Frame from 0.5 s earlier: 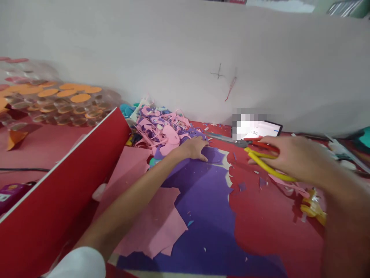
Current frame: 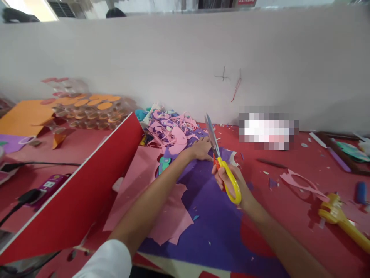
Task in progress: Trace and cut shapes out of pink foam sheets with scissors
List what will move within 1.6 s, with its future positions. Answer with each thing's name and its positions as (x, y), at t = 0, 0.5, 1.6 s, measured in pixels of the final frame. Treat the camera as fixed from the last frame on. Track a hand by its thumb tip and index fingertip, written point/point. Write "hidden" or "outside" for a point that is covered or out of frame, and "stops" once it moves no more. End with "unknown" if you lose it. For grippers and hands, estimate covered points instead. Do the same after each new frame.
scissors with red and yellow handles: (220, 163) (218, 172) (233, 168)
small purple foam piece: (210, 153) (222, 153) (216, 120)
right hand: (218, 166)/(214, 174) (224, 179)/(206, 186) (236, 173)/(217, 176)

